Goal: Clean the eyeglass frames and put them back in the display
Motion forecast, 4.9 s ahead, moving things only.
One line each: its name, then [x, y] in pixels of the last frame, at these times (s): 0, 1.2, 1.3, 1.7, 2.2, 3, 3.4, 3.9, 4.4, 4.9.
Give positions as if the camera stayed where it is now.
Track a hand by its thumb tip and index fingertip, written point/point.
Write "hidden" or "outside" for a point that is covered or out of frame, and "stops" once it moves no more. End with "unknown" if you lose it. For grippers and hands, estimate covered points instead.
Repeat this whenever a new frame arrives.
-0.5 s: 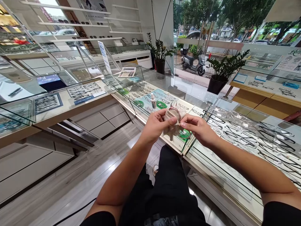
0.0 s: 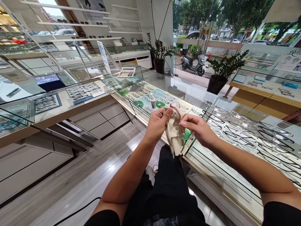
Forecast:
pink round eyeglasses: [180, 121] [190, 107] [189, 108] [172, 125] [151, 117] [137, 83] [141, 80] [145, 78] [147, 82] [146, 89]
beige cleaning cloth: [174, 132] [176, 111] stops
left hand: [175, 108]/[175, 116] [172, 87]/[174, 87] [173, 95]/[172, 84] [175, 133]/[169, 107] [152, 123]/[133, 102] [133, 87]/[112, 82] [142, 88]/[112, 76] [143, 84]/[120, 74] [146, 90]/[119, 75] [146, 99]/[119, 84]
right hand: [179, 123]/[182, 127] [193, 107]/[193, 109] [191, 108]/[191, 112] [176, 128]/[179, 132] [157, 108]/[159, 114] [171, 95]/[168, 82] [174, 91]/[173, 83] [177, 91]/[176, 77] [177, 88]/[176, 81] [176, 86]/[175, 88]

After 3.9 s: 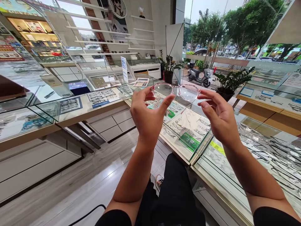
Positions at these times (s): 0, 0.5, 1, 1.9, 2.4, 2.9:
pink round eyeglasses: [175, 92] [176, 95] [175, 100] [169, 125] [177, 140] [222, 111]
left hand: [173, 96]/[156, 88] [174, 101]/[155, 89] [176, 108]/[155, 96] [165, 128]/[162, 111] [179, 130]/[188, 136] [190, 146]/[189, 136]
right hand: [201, 103]/[198, 92] [201, 101]/[198, 95] [199, 99]/[196, 100] [177, 121]/[176, 122] [184, 138]/[183, 136] [227, 111]/[229, 113]

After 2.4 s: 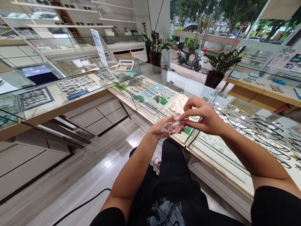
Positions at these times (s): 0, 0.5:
pink round eyeglasses: [173, 126] [215, 94]
left hand: [175, 115]/[184, 121] [184, 130]/[183, 121]
right hand: [181, 123]/[179, 121] [219, 94]/[221, 96]

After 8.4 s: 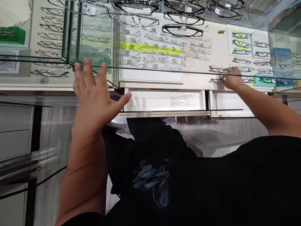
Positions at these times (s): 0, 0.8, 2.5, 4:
dark narrow eyeglasses: [224, 13] hidden [226, 32] [219, 59]
left hand: [132, 94]/[104, 63] [136, 96]/[104, 65] [137, 95]/[117, 71] [139, 91]/[120, 74]
right hand: [221, 79]/[219, 80] [208, 87]/[209, 85] [229, 26]/[227, 28] [223, 62]/[222, 61]

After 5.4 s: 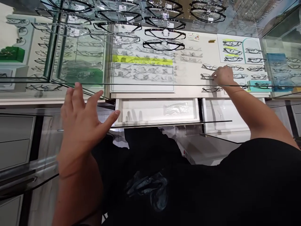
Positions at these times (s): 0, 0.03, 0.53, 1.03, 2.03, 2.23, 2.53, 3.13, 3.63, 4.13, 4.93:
black oval eyeglasses: [208, 16] [208, 16] [208, 16] [208, 16] [208, 16] [208, 16] [208, 16] [206, 15] [206, 14] [211, 10] [192, 93]
black oval eyeglasses: [208, 8] [208, 8] [208, 8] [208, 8] [208, 8] [208, 8] [208, 8] [204, 5] [203, 4] [207, 3] [192, 90]
right hand: [213, 76]/[213, 78] [213, 76]/[213, 78] [211, 75]/[212, 75] [213, 68]/[213, 69] [203, 109]/[213, 107] unknown

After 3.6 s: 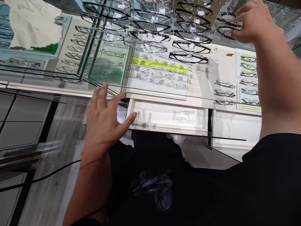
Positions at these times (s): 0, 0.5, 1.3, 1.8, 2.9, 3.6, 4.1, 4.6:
black oval eyeglasses: [230, 33] [236, 30] [205, 104] [225, 71] [225, 77] stops
black oval eyeglasses: [230, 24] [234, 24] [206, 102] [225, 65] [226, 70] stops
thin metal eyeglasses: [228, 16] [228, 16] [228, 16] [228, 16] [228, 16] [233, 19] [231, 20] [200, 127]
right hand: [227, 34]/[231, 22] [237, 25]/[234, 23] [210, 105]/[204, 104] [226, 71]/[226, 67] [212, 92]/[214, 93] [239, 24]/[237, 19] [233, 18]/[234, 18] [227, 142]/[210, 124]

